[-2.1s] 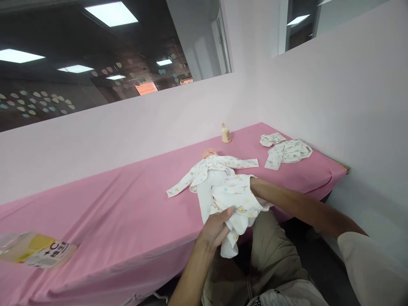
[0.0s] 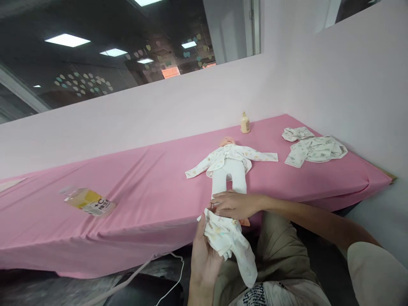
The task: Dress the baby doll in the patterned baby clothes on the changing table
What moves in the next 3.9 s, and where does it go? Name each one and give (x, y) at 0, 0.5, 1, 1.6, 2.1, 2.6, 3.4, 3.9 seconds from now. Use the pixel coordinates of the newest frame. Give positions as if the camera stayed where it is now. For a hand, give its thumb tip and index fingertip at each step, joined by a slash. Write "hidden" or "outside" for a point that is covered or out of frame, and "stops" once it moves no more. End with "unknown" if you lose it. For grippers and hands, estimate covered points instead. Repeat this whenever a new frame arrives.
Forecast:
white patterned baby pants: (226, 240) (228, 235) (227, 220) (221, 203) (222, 198) (223, 205) (224, 221) (232, 197)
left hand: (209, 214)/(216, 203) (210, 211)/(219, 201) (223, 219)/(224, 202) (225, 225)/(210, 211) (224, 218)/(210, 204) (232, 188)/(230, 186) (211, 176)/(213, 173) (217, 171)/(218, 169)
right hand: (216, 213)/(218, 220) (217, 226)/(220, 224) (226, 199)/(224, 202) (225, 179)/(224, 177) (239, 188)/(240, 180) (240, 233)/(239, 229) (233, 248)/(236, 253) (231, 172)/(227, 174)

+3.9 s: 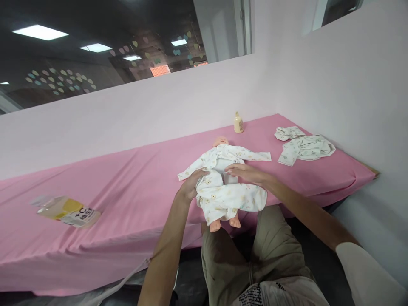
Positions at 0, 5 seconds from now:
white patterned baby pants: (226, 199) (235, 192)
right hand: (225, 174)/(221, 176) (259, 177)/(258, 177)

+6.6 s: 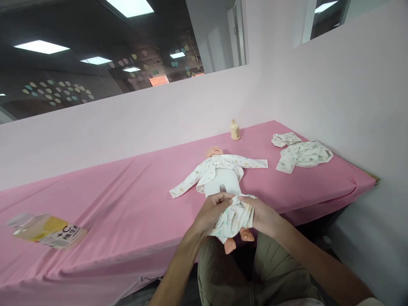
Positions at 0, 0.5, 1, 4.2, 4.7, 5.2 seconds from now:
white patterned baby pants: (232, 218) (229, 223) (229, 228) (251, 215) (249, 219) (249, 224)
left hand: (236, 200)/(238, 198) (233, 190)/(230, 192) (240, 189)/(227, 177) (262, 233)/(249, 189) (254, 216)/(259, 200) (249, 220)/(262, 209)

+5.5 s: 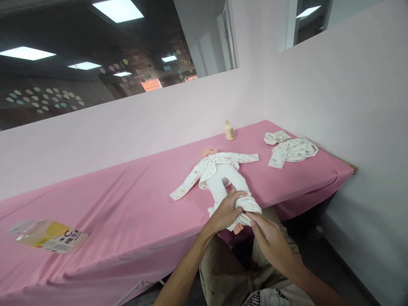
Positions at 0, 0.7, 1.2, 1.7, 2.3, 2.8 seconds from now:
white patterned baby pants: (243, 212) (239, 207) (240, 205) (241, 210) (235, 209) (233, 201)
left hand: (239, 209)/(249, 194) (235, 204)/(239, 189) (239, 199)/(243, 198) (231, 215)/(230, 201) (216, 203)/(215, 201) (210, 199)/(210, 193)
right hand: (251, 226)/(244, 218) (247, 209)/(244, 187) (247, 198)/(246, 199) (254, 196)/(248, 196) (246, 192)/(247, 194) (240, 180)/(239, 177)

